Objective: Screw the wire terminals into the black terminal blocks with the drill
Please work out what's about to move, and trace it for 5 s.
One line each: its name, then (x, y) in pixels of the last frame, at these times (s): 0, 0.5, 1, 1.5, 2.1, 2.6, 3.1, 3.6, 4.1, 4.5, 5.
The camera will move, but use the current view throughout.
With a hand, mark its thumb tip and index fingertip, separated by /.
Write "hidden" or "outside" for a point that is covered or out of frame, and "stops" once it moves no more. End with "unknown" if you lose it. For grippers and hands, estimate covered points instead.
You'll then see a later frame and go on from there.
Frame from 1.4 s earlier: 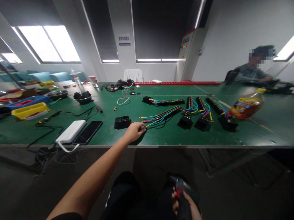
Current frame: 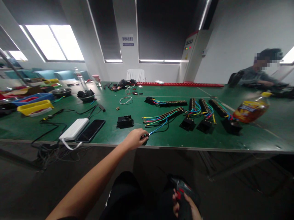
left hand: (147, 137)/(148, 135) (130, 124)/(126, 111) (125, 125)/(126, 118) (126, 125)/(127, 117) (148, 116)/(150, 116) (152, 119)/(153, 119) (151, 115)/(150, 116) (143, 128)/(143, 126) stops

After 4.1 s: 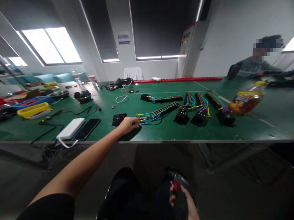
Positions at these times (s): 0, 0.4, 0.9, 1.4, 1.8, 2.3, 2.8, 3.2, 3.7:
terminal strip with colored wires: (159, 112) (159, 113) (159, 112) (159, 112) (160, 112) (159, 112) (159, 112) (163, 111) (170, 108)
left hand: (139, 126)/(139, 124) (139, 125)/(139, 124) (138, 124)/(138, 124) (138, 125)/(138, 125) (138, 125)/(138, 124) (138, 125)/(138, 125) (137, 126)/(139, 123) (150, 120)/(151, 116) (158, 119)/(161, 115)

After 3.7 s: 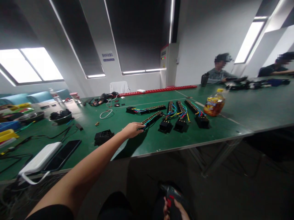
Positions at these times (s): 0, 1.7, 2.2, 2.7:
terminal strip with colored wires: (153, 119) (162, 108) (159, 108) (158, 110)
left hand: (143, 130)/(146, 126) (161, 113)/(160, 113) (155, 108)/(156, 105) (100, 143)/(102, 132)

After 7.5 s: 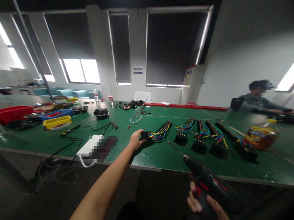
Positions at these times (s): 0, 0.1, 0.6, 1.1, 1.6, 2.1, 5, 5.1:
left hand: (145, 140)/(144, 132) (145, 140)/(144, 132) (144, 138)/(144, 131) (144, 139)/(144, 131) (145, 139)/(146, 131) (144, 139)/(147, 132) (146, 140)/(150, 136) (146, 140)/(150, 136)

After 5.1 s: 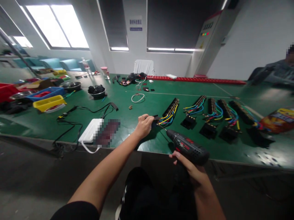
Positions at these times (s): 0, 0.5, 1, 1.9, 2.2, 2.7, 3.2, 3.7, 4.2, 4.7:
right hand: (175, 152)/(173, 153) (177, 151)/(174, 152) (177, 152)/(174, 152) (178, 152)/(176, 152) (180, 152)/(179, 153) (187, 151)/(186, 151) (175, 150)/(173, 149) (175, 149)/(173, 149) (184, 145)/(180, 144) (183, 140)/(181, 139)

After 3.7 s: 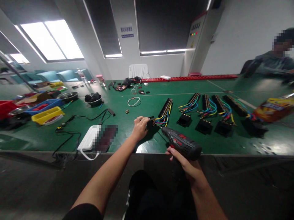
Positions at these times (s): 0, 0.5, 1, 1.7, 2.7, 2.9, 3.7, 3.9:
right hand: (171, 148)/(169, 148) (178, 142)/(175, 142) (177, 138)/(175, 137) (179, 137)/(177, 136) (181, 136)/(178, 135) (180, 135)/(177, 134) (179, 132)/(177, 131) (180, 133)/(177, 131)

